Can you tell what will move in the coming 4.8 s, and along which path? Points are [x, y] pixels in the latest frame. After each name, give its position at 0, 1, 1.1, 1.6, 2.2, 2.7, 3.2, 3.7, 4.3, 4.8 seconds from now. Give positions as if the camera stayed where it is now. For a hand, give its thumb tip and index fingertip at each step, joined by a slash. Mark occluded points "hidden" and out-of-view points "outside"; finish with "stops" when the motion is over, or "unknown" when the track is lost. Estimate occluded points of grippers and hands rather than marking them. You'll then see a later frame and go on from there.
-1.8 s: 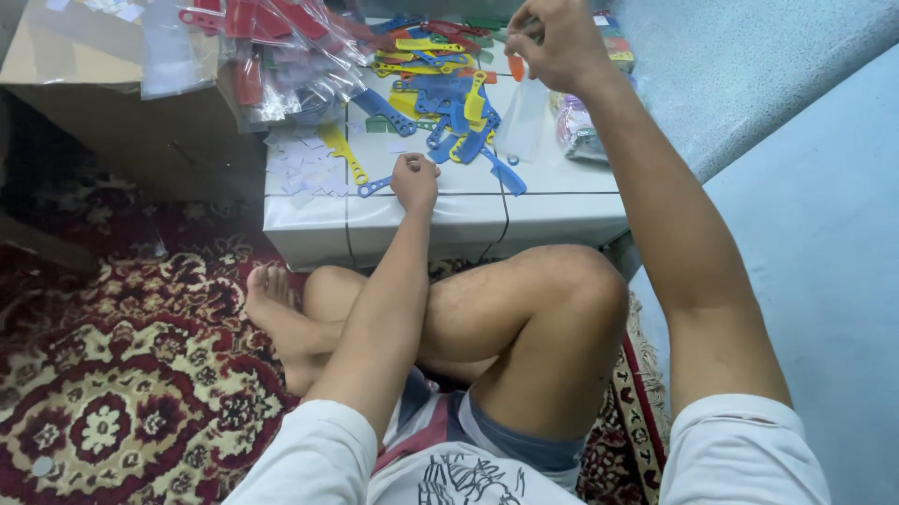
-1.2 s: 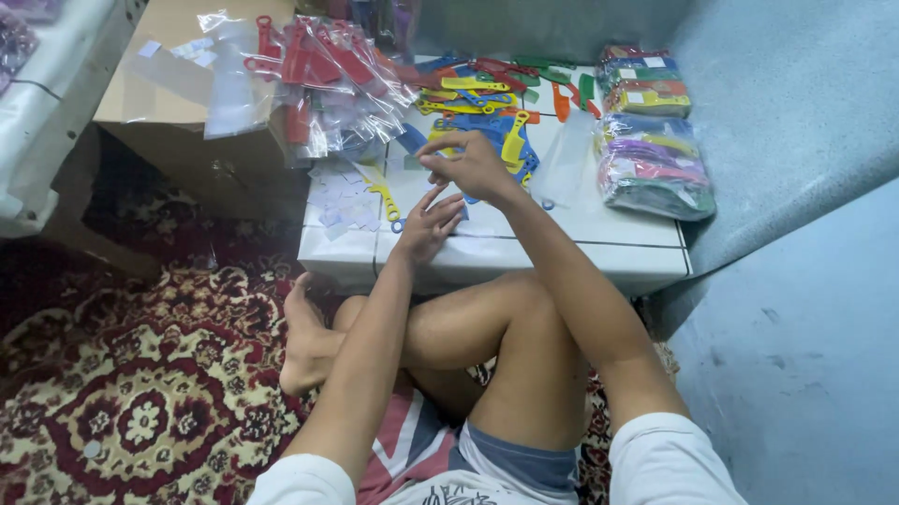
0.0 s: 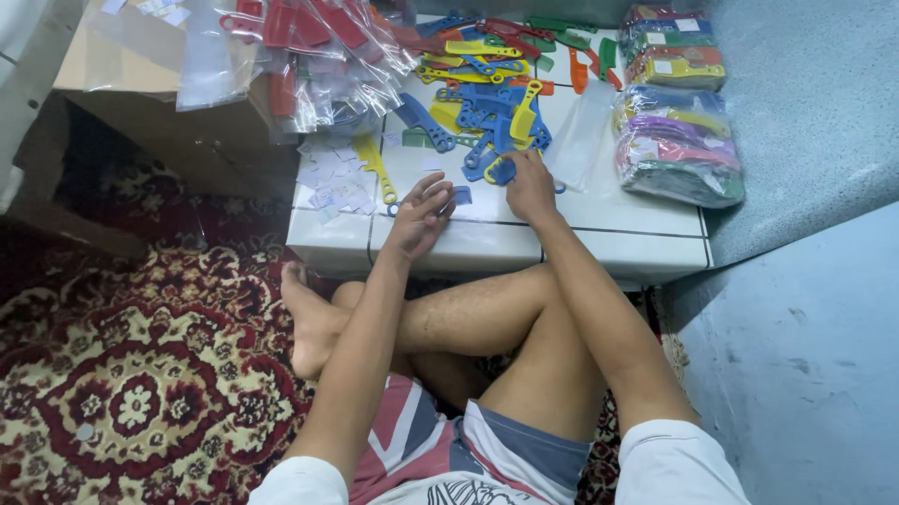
blue plastic comb: hidden [476, 183] [474, 184] [468, 187] [460, 197] [463, 186] [443, 184] [446, 170] [458, 180] [487, 111]
clear plastic sleeve: [430, 182] [421, 175] [420, 175] [418, 175] [415, 174] [417, 175] [420, 179] [425, 163] [439, 162] [473, 101]
left hand: [445, 194]/[441, 175] [440, 185]/[437, 174] [440, 186]/[437, 175] [438, 183]/[435, 174] [427, 183]/[420, 171] [431, 179]/[427, 168] [451, 183]/[446, 181] [445, 182]/[444, 172] [458, 181]/[453, 178] [451, 171]/[473, 179]
right hand: [514, 181]/[505, 158] [465, 181]/[456, 166] [462, 182]/[451, 169] [460, 186]/[451, 173] [479, 214]/[482, 202] [483, 202]/[478, 182] [462, 192]/[459, 174] [466, 177]/[467, 165] [468, 192]/[463, 177] [492, 112]/[505, 106]

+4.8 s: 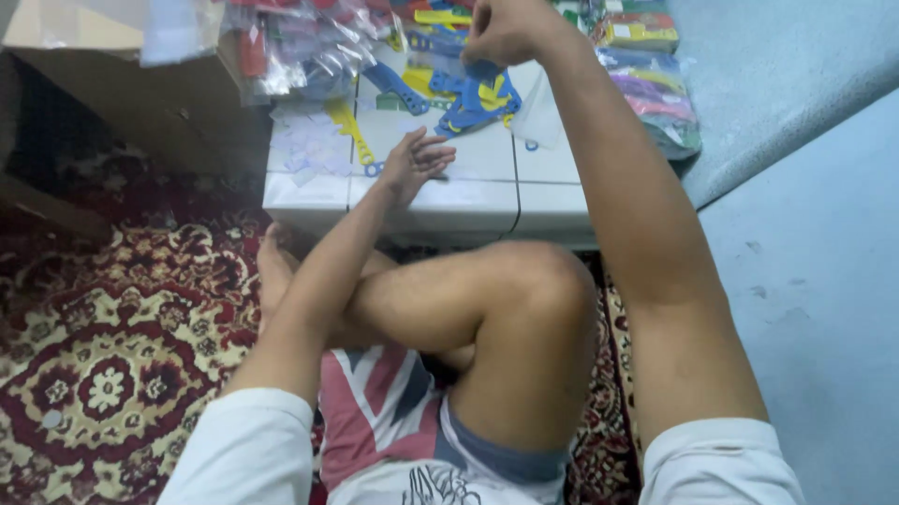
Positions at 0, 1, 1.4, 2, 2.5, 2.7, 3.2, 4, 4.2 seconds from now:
blue plastic comb: [457, 53] [430, 117] [431, 100] [443, 94] [439, 92] [440, 90] [433, 101] [420, 90] [422, 88]
clear plastic sleeve: [442, 49] [425, 105] [426, 93] [441, 94] [437, 90] [438, 89] [431, 101] [419, 89] [421, 88]
left hand: [424, 129]/[446, 140] [421, 151]/[410, 135] [438, 166]/[412, 129] [421, 152]/[412, 139] [425, 148]/[417, 143] [430, 153]/[418, 140] [419, 146]/[407, 133] stops
right hand: [462, 60]/[474, 53] [432, 116]/[421, 109] [438, 126]/[449, 90] [419, 144]/[424, 136] [438, 122]/[441, 109] [440, 123]/[444, 113] [429, 134]/[434, 126] [418, 138]/[422, 131] [419, 144]/[420, 132]

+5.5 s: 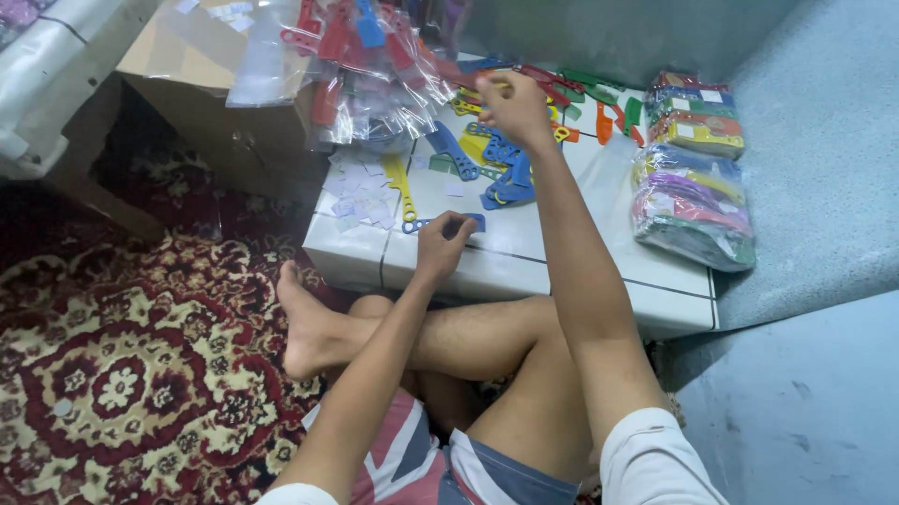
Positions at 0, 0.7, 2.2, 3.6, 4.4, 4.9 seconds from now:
blue plastic comb: [510, 192] [510, 192] [487, 206] [517, 179] [510, 173] [471, 194]
clear plastic sleeve: hidden [597, 185] [455, 202] [444, 198] [438, 193] [435, 196]
left hand: [472, 221]/[471, 227] [476, 219]/[473, 224] [469, 219]/[460, 212] [457, 203]/[458, 194] [451, 197]/[456, 199] [463, 200]/[463, 197]
right hand: [478, 80]/[484, 79] [600, 189]/[601, 181] [476, 215]/[472, 205] [544, 164]/[548, 157] [542, 163]/[545, 155] [493, 193]/[501, 188]

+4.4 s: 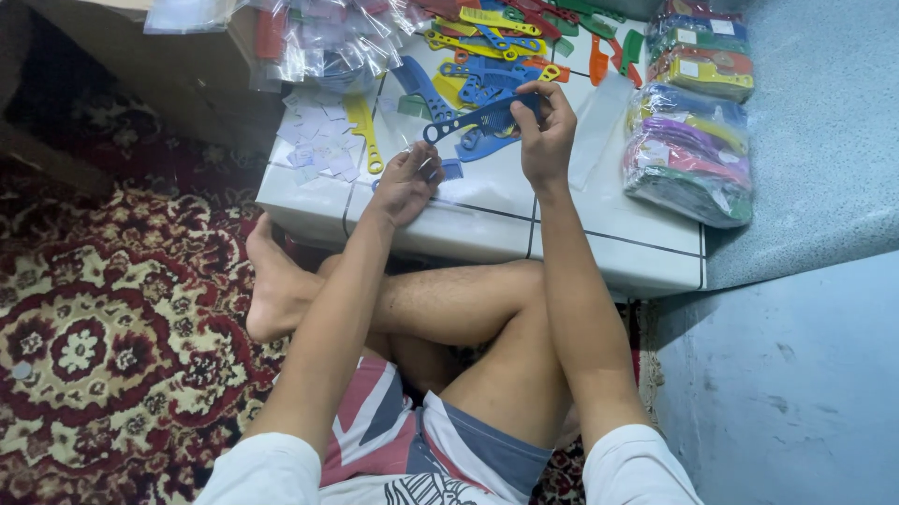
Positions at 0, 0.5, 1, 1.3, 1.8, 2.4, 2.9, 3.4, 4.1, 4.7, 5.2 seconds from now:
blue plastic comb: [482, 115] [441, 141] [427, 140] [437, 144] [463, 105] [472, 113] [473, 120] [483, 110] [468, 113] [463, 108] [531, 72]
clear plastic sleeve: [405, 140] [403, 145] [402, 140] [417, 135] [466, 97] [475, 101] [478, 113] [485, 105] [470, 110] [465, 105] [534, 67]
left hand: [419, 145]/[426, 148] [434, 149]/[435, 145] [442, 155]/[443, 152] [460, 168]/[456, 167] [444, 157]/[444, 153] [455, 166]/[454, 163] [445, 160]/[445, 145] [444, 152]/[447, 142] [435, 151]/[435, 142] [439, 149]/[431, 147] [424, 138]/[437, 146]
right hand: [516, 102]/[520, 92] [463, 139]/[472, 133] [445, 138]/[453, 125] [451, 149]/[450, 138] [456, 128]/[472, 106] [463, 124]/[476, 106] [467, 128]/[481, 114] [453, 136]/[468, 129] [459, 134]/[471, 127] [442, 143]/[453, 126] [517, 107]/[535, 90]

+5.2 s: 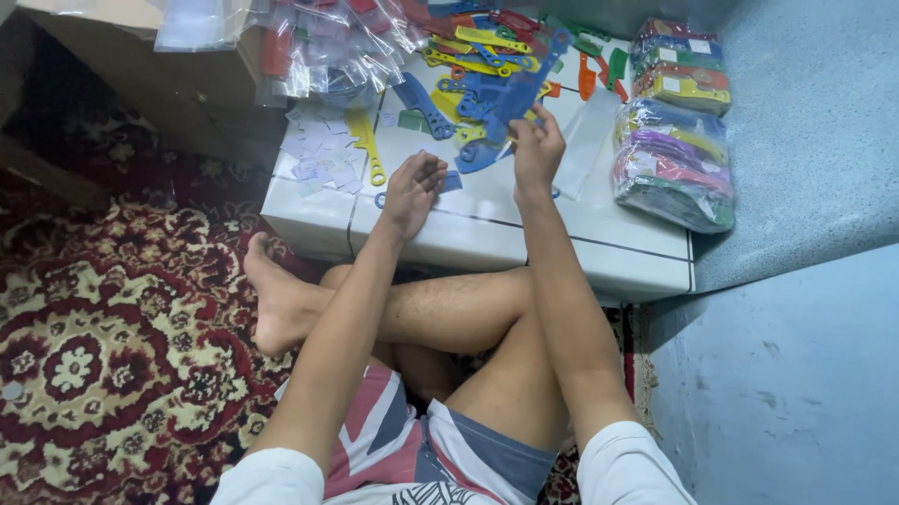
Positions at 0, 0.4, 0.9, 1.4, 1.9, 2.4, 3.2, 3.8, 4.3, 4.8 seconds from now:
blue plastic comb: [524, 88] outside outside outside outside hidden hidden hidden hidden hidden
clear plastic sleeve: [527, 84] outside outside outside outside hidden hidden hidden hidden hidden
blue plastic comb: hidden hidden [482, 156] [482, 156] [482, 156] [481, 154] [480, 152] [508, 125] [480, 135] [501, 161]
clear plastic sleeve: hidden hidden hidden [578, 143] [576, 145] [444, 143] [430, 154] [423, 157] [415, 156] [415, 152]
left hand: [422, 152]/[434, 159] [416, 149]/[435, 161] [409, 148]/[438, 154] [407, 149]/[435, 154] [411, 150]/[437, 154] [451, 173]/[452, 153] [446, 174]/[440, 157] [440, 170]/[429, 166] [439, 169]/[429, 166] [431, 161]/[426, 162]
right hand: [511, 121]/[527, 105] outside [544, 145]/[561, 115] [560, 161]/[575, 138] [580, 153]/[583, 144] [447, 139]/[444, 113] [493, 138]/[487, 127] [514, 133]/[525, 105] [490, 161]/[497, 149] [484, 177]/[501, 165]

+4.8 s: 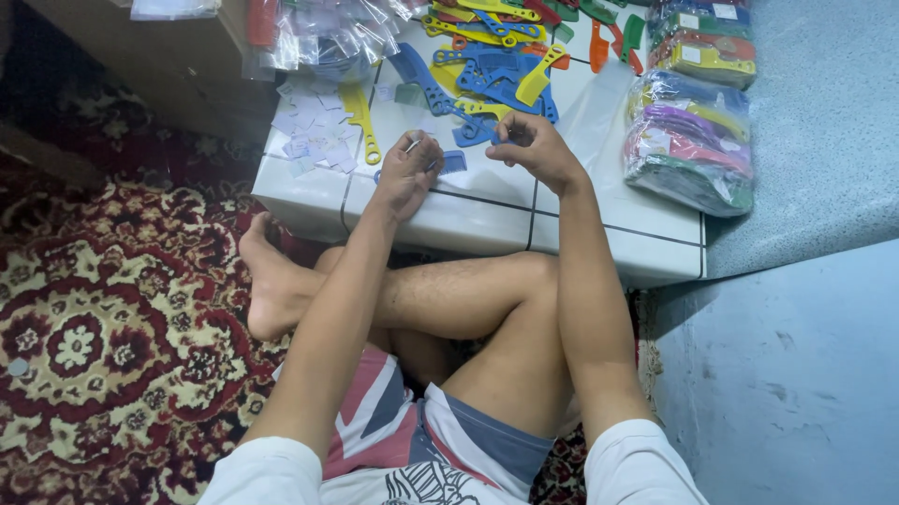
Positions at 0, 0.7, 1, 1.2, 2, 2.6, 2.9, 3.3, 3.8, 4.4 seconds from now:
blue plastic comb: [503, 137] [477, 148] [480, 148] [480, 149] [465, 147] [452, 139] [471, 116] [481, 111] [482, 103] [470, 87]
clear plastic sleeve: [413, 128] [411, 127] [411, 128] [412, 128] [410, 123] [420, 119] [462, 89] [487, 77] [486, 86] [470, 81]
left hand: [430, 137]/[425, 138] [427, 134]/[426, 136] [425, 134]/[424, 137] [429, 134]/[428, 136] [445, 140]/[438, 136] [460, 155]/[456, 146] [464, 168]/[460, 143] [467, 165]/[467, 154] [463, 165]/[454, 144] [458, 152]/[454, 141]
right hand: [485, 155]/[503, 142] [485, 179]/[496, 163] [484, 178]/[496, 161] [483, 178]/[498, 162] [469, 172]/[471, 158] [455, 163]/[455, 131] [466, 130]/[480, 111] [468, 117]/[475, 95] [470, 121]/[476, 122] [459, 123]/[466, 119]

